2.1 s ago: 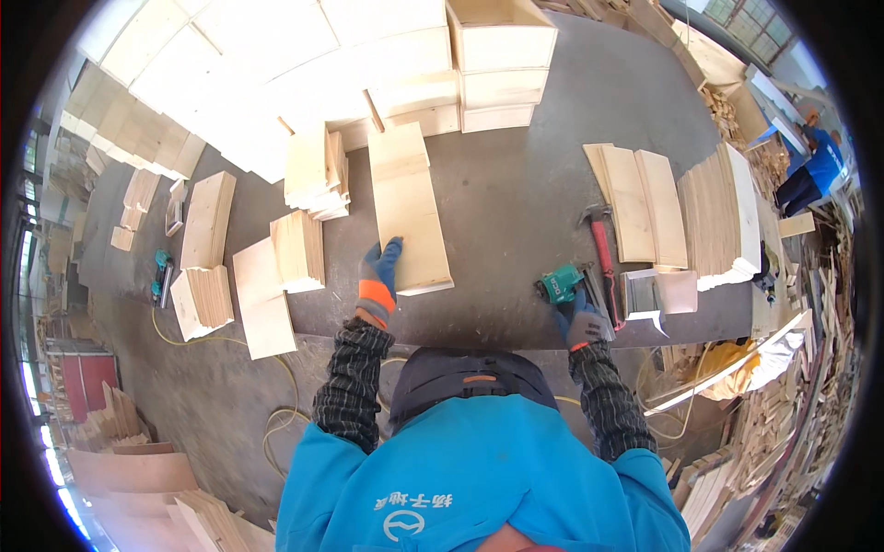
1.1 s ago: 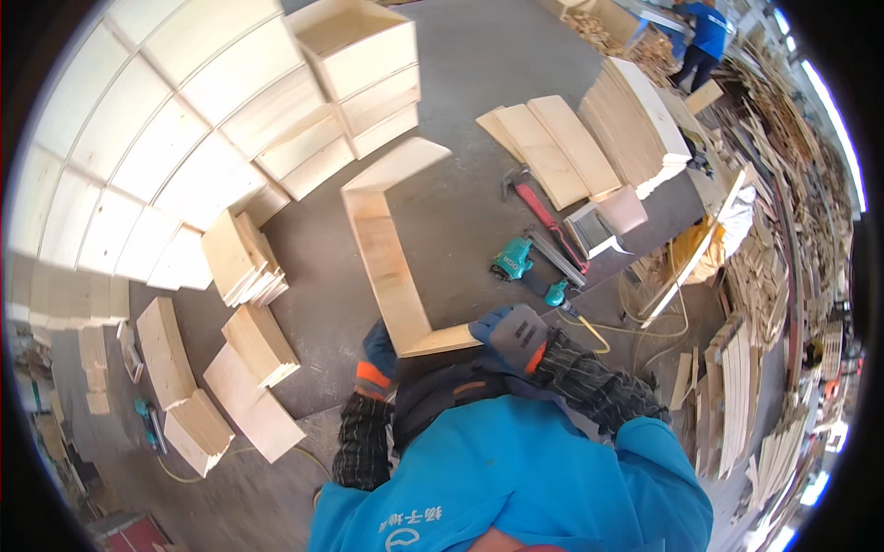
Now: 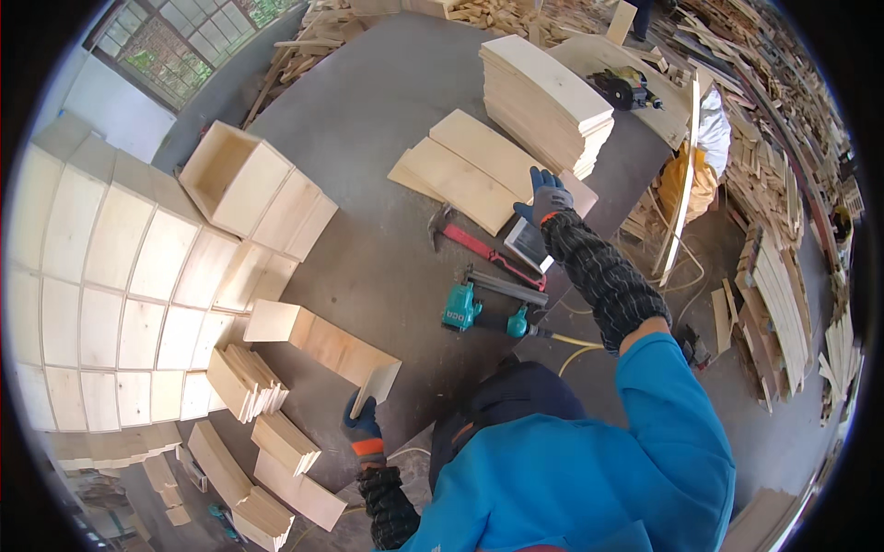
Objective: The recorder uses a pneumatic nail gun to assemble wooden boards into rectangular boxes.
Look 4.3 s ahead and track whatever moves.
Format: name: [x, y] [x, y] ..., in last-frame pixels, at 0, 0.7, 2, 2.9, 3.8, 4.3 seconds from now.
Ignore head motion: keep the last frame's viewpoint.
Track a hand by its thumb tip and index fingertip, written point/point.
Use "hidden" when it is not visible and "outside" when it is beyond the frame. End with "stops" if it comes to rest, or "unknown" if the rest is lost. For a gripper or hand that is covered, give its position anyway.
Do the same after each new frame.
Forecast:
three-sided wooden box frame: [331, 348] [334, 344] [300, 372] [316, 365] stops
long plywood board: [490, 152] [498, 150] [314, 350] [311, 348] [312, 354] [312, 359]
left hand: [373, 399]/[363, 391] [384, 392]/[368, 380] [328, 374]/[322, 361] [375, 399]/[349, 383] [368, 404]/[346, 386] [370, 405]/[340, 391]
right hand: [519, 206]/[538, 167] [529, 185]/[534, 160] [389, 371]/[371, 358] [386, 361]/[370, 349] [388, 365]/[370, 357] [393, 366]/[372, 358]

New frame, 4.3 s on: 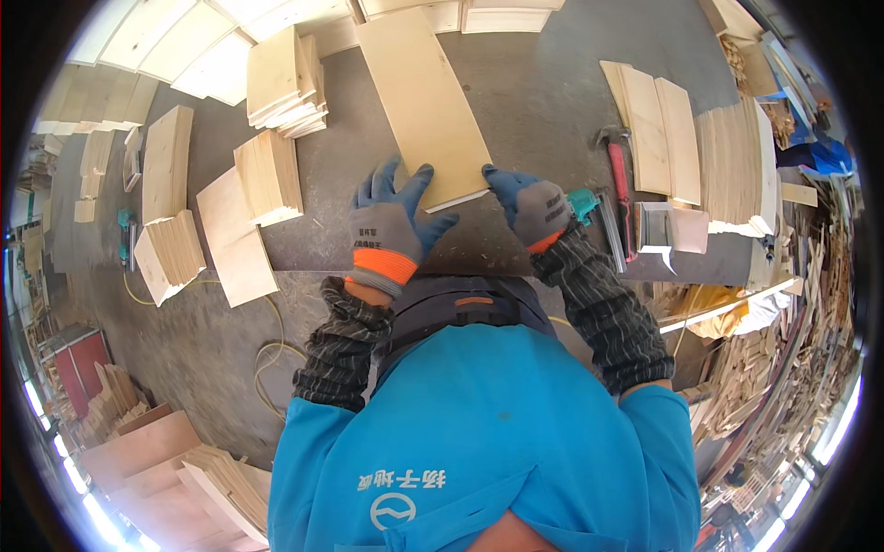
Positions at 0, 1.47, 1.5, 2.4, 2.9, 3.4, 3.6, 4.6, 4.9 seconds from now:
three-sided wooden box frame: [425, 124] hidden hidden [390, 119] [386, 122] [394, 133] stops
teal pneumatic nail gun: [588, 211] [594, 213] [591, 213] [558, 199] [585, 202] [533, 210] [517, 210] stops
left hand: [449, 210]/[430, 168] [466, 197]/[465, 179] [467, 196]/[466, 179] [470, 198]/[470, 180] [468, 202]/[465, 178] [438, 215]/[430, 191] stops
right hand: [508, 195]/[494, 168] [589, 261]/[583, 247] [584, 262]/[577, 246] [548, 255]/[540, 231] [567, 262]/[555, 224] [522, 277]/[513, 234] [507, 272]/[499, 234] [490, 274]/[486, 250] [495, 276]/[489, 250]

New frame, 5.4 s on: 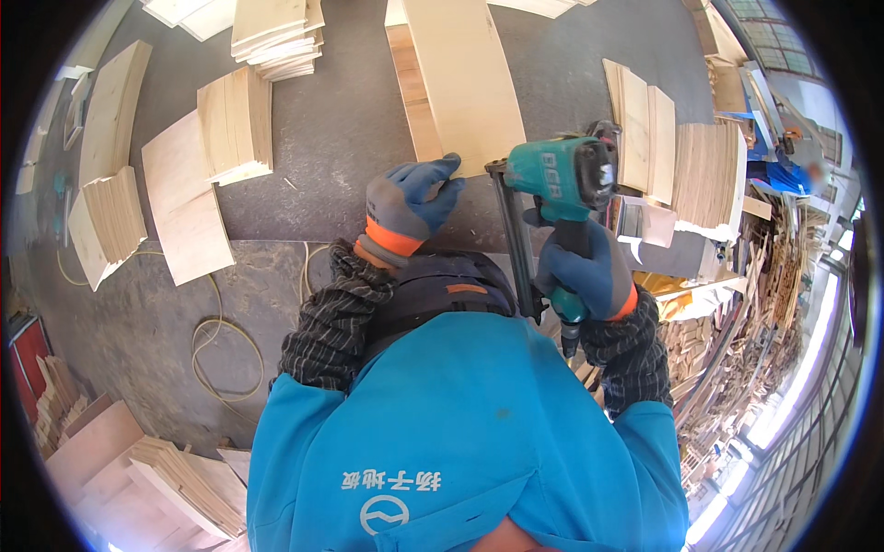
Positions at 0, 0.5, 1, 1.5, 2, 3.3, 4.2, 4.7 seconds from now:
three-sided wooden box frame: [417, 90] [416, 88] [417, 86] [441, 73] [477, 135] [496, 58] [491, 92] [474, 79]
long plywood board: [467, 77] [470, 77] [466, 77] [456, 68] [477, 88] [489, 62] [501, 72] [504, 72]
teal pneumatic nail gun: [559, 190] [582, 192] [617, 203] [597, 244] [588, 252] [578, 251] [615, 253] [620, 254]
left hand: [460, 181]/[457, 166] [459, 182]/[456, 167] [456, 185]/[448, 162] [448, 91]/[436, 66] [519, 116]/[530, 47] [501, 158]/[528, 144] [439, 159]/[433, 132] [456, 154]/[448, 121]
right hand: [555, 257]/[541, 233] [580, 250]/[559, 220] [604, 261]/[589, 231] [587, 269]/[586, 265] [577, 280]/[575, 273] [551, 280]/[554, 269] [598, 289]/[596, 273] [600, 295]/[600, 293]

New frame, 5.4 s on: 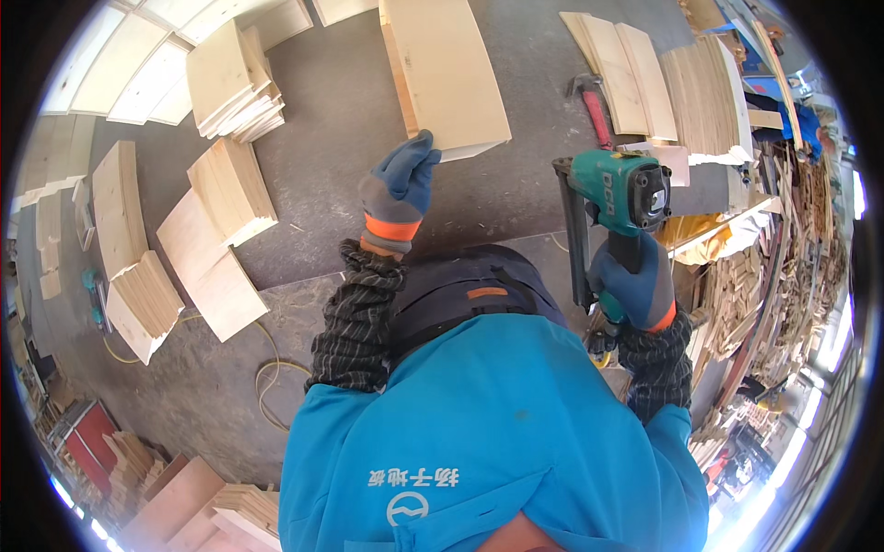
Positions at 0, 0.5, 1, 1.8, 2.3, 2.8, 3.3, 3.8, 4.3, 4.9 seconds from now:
three-sided wooden box frame: [421, 83] [422, 81] [445, 74] [441, 80] [445, 81] [450, 79] [447, 73] [443, 81] [432, 78] [434, 82]
teal pneumatic nail gun: [617, 204] [609, 192] [548, 151] [576, 153] [576, 153] [546, 153] [539, 156] [574, 137] [554, 139] [554, 139]
left hand: [436, 155]/[430, 141] [432, 154]/[427, 145] [432, 156]/[425, 142] [426, 156]/[423, 147] [415, 163]/[427, 140] [428, 164]/[427, 150] [419, 160]/[419, 152] [423, 164]/[422, 153] stops
right hand: [603, 257]/[605, 255] [596, 245]/[595, 233] [560, 184]/[571, 151] [497, 140]/[494, 132] [498, 144]/[492, 130] [552, 174]/[565, 147] [541, 190]/[563, 159] [570, 175]/[569, 158] [516, 151]/[514, 132] [505, 149]/[507, 137]

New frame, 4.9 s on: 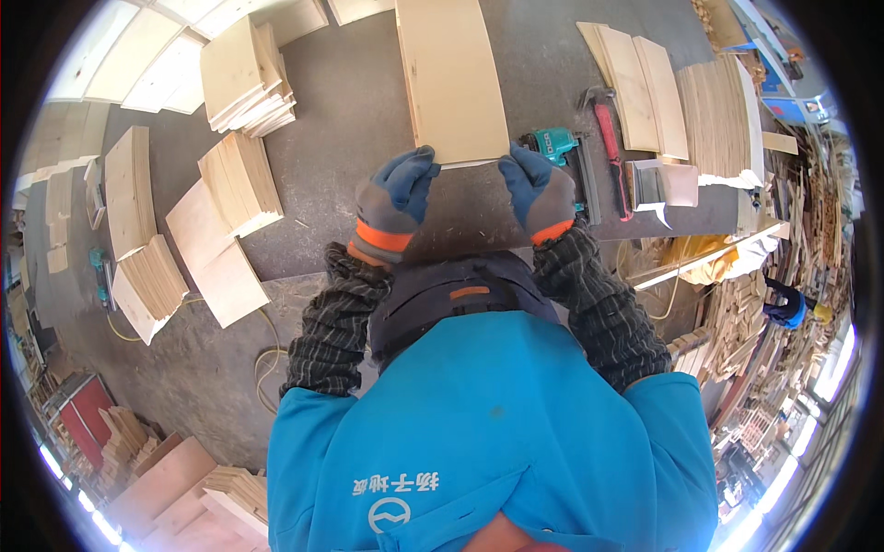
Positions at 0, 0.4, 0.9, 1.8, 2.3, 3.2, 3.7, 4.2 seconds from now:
three-sided wooden box frame: [442, 90] [442, 90] [426, 84] [404, 91] [403, 94] [402, 91] [406, 88] [444, 68]
long plywood board: [454, 76] [455, 76] [453, 75] [452, 73] [452, 74] [450, 73] [446, 79] [451, 52]
teal pneumatic nail gun: [559, 155] [559, 155] [555, 151] [502, 168] [494, 171] [490, 165] [611, 199] [614, 200]
left hand: [432, 170]/[431, 160] [435, 170]/[428, 163] [435, 169]/[429, 163] [443, 169]/[436, 161] [442, 172]/[439, 159] [445, 171]/[440, 160] [426, 176]/[414, 136] [493, 153]/[518, 127]
right hand: [509, 161]/[513, 149] [509, 158]/[515, 149] [546, 187]/[578, 158] [514, 248]/[501, 219] [498, 248]/[492, 218] [498, 245]/[488, 215] [602, 271]/[586, 267] [604, 268]/[588, 243]

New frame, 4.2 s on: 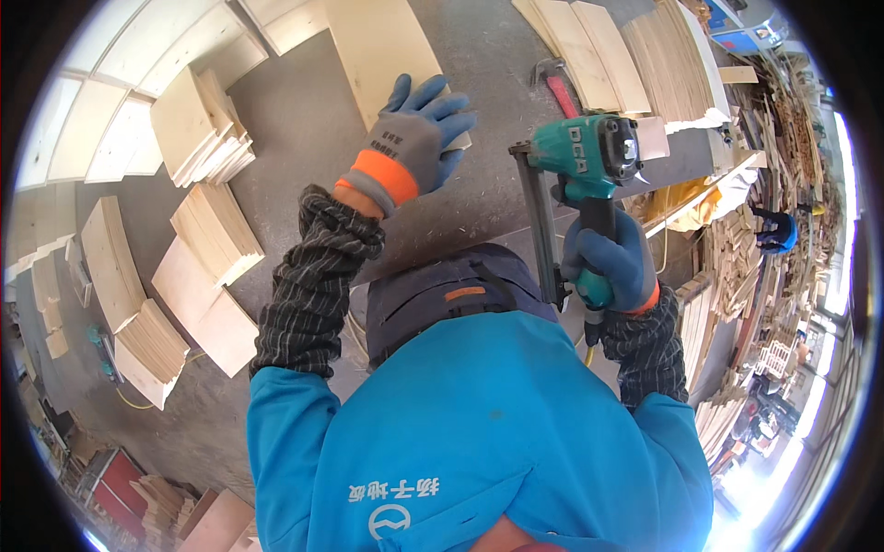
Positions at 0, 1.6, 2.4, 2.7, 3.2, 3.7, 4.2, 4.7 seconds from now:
three-sided wooden box frame: [387, 76] [384, 93] [375, 94] [380, 104] [382, 106] [375, 110] stops
long plywood board: [389, 58] [392, 71] [397, 70] [405, 84] stops
teal pneumatic nail gun: [583, 168] [530, 143] [534, 143] [513, 145] [510, 145] [503, 148] [485, 150] [492, 146]
left hand: [453, 148]/[472, 118] [447, 152]/[466, 119] [447, 138]/[459, 103] [400, 101]/[365, 64] [405, 104]/[355, 71] stops
right hand: [588, 238]/[567, 217] [546, 214]/[531, 203] [548, 218]/[524, 188] [529, 217]/[513, 200] [526, 218]/[508, 195] [518, 226]/[501, 204] [503, 226]/[492, 213] [518, 217]/[507, 213]

